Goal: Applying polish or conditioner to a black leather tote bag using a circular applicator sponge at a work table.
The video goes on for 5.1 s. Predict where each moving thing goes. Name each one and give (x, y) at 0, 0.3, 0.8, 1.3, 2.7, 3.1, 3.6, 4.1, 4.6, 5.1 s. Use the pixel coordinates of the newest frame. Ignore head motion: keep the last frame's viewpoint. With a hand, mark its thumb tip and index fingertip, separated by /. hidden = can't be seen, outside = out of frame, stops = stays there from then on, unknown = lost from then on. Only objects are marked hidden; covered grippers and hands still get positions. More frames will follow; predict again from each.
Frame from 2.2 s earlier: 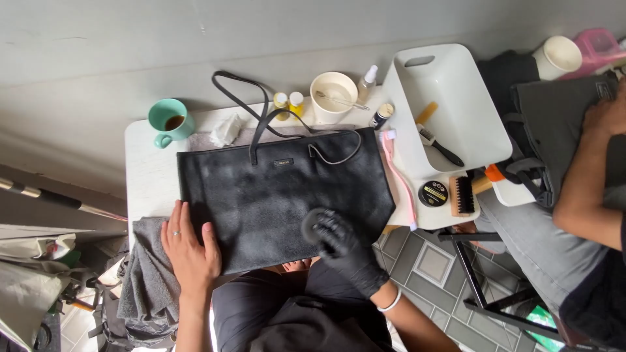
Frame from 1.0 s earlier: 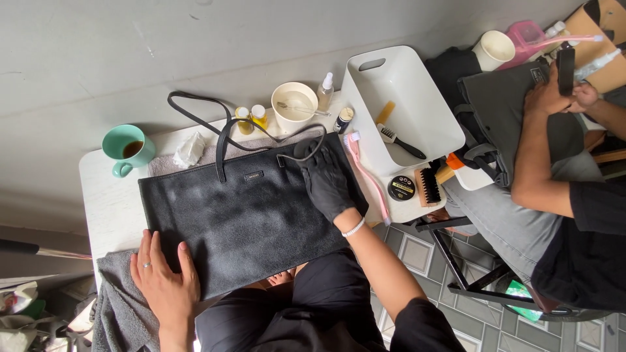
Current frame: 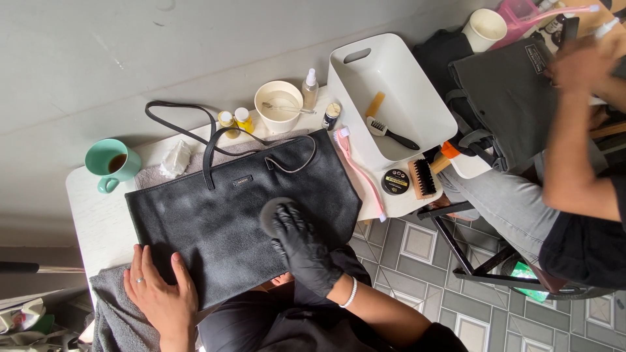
round dark grey applicator sponge: (279, 216) (227, 243) (272, 254) (286, 224) (313, 209) (243, 237) (161, 250) (214, 283) (285, 232) (192, 234)
left hand: (175, 256)/(146, 247) (173, 257)/(144, 249) (173, 259)/(143, 250) (172, 259)/(142, 249) (170, 256)/(143, 248) (172, 257)/(143, 248) (166, 266)/(137, 251) (176, 268)/(140, 254) (169, 268)/(137, 254) (167, 267)/(131, 254)
right hand: (274, 242)/(274, 216) (231, 270)/(221, 243) (275, 278)/(268, 253) (285, 246)/(283, 225) (312, 228)/(311, 208) (242, 258)/(237, 237) (164, 282)/(150, 262) (230, 298)/(214, 288) (285, 253)/(280, 230) (200, 250)/(183, 233)

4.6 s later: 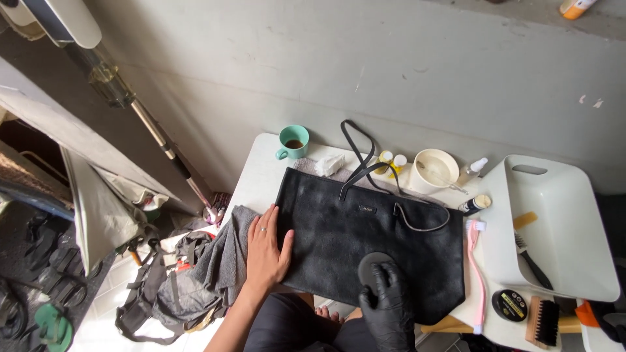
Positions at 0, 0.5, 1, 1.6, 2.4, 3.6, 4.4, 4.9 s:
round dark grey applicator sponge: (377, 271) (310, 221) (293, 217) (322, 275) (348, 271) (359, 279) (414, 238) (332, 215)
right hand: (366, 289)/(374, 266) (307, 236)/(305, 216) (287, 237)/(286, 219) (309, 301)/(314, 277) (341, 285)/(341, 272) (352, 299)/(350, 282) (391, 241)/(404, 234) (312, 229)/(328, 209)

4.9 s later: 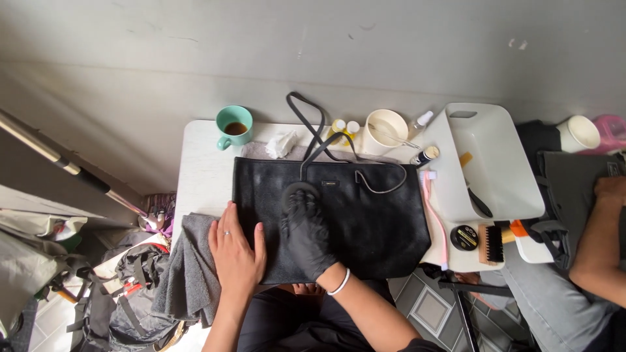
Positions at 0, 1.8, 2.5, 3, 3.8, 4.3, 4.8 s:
round dark grey applicator sponge: (299, 198) (387, 233) (266, 223) (341, 257) (296, 202) (244, 191) (298, 263)
right hand: (282, 218)/(294, 192) (375, 252)/(379, 228) (260, 255)/(255, 225) (334, 276)/(334, 258) (289, 225)/(283, 205) (241, 208)/(227, 188) (304, 288)/(289, 270)

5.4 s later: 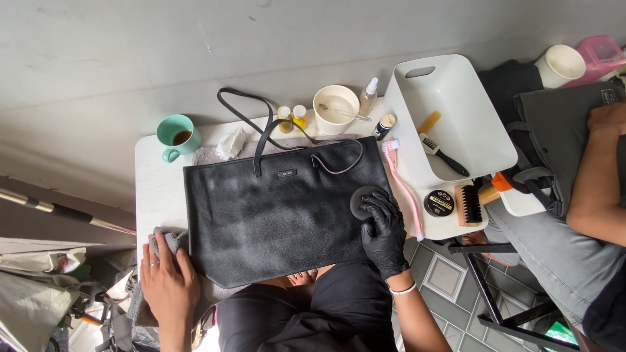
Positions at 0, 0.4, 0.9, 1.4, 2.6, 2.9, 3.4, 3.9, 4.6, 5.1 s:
round dark grey applicator sponge: (369, 202) (367, 194) (366, 194) (330, 183) (267, 244) (342, 210) (231, 206) (280, 243) (296, 194) (205, 184)
right hand: (369, 219)/(361, 204) (374, 214)/(363, 196) (371, 213)/(360, 194) (328, 205)/(322, 183) (266, 270)/(259, 260) (329, 228)/(330, 206) (230, 228)/(215, 213) (281, 265)/(271, 246) (282, 216)/(284, 194) (204, 216)/(188, 190)

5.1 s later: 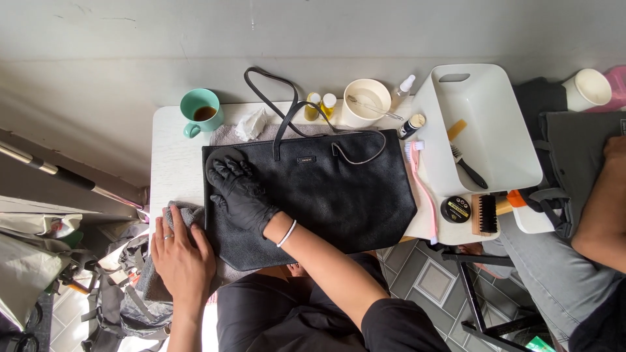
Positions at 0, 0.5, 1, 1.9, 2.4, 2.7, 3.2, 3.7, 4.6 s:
round dark grey applicator sponge: (225, 165) (260, 246) (388, 225) (356, 149) (339, 193) (305, 160) (222, 165) (236, 224) (326, 189)
right hand: (220, 198)/(208, 169) (256, 271)/(246, 251) (380, 240)/(377, 223) (345, 178)/(339, 153) (330, 213)/(328, 187) (296, 184)/(292, 161) (219, 190)/(206, 166) (237, 251)/(221, 233) (314, 204)/(308, 198)

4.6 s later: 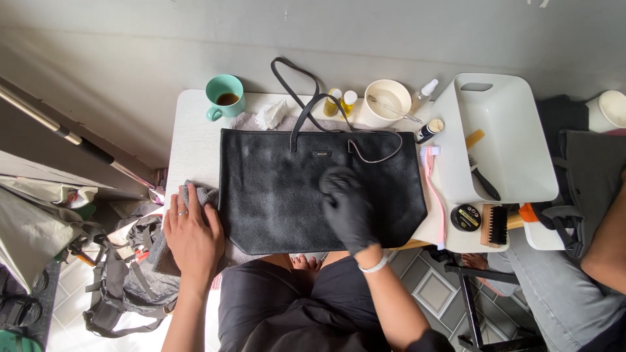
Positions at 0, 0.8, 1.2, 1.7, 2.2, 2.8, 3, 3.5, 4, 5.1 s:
round dark grey applicator sponge: (337, 183) (258, 195) (316, 232) (339, 188) (245, 167) (290, 239) (348, 228) (363, 207) (268, 212) (396, 213)
left hand: (207, 206)/(190, 184) (219, 205)/(204, 183) (208, 210)/(190, 187) stops
right hand: (325, 196)/(320, 190) (245, 220)/(240, 203) (306, 249)/(301, 233) (324, 206)/(325, 188) (230, 199)/(222, 177) (282, 263)/(271, 245) (335, 244)/(340, 226) (356, 203)/(346, 195) (264, 233)/(255, 214) (388, 220)/(390, 210)

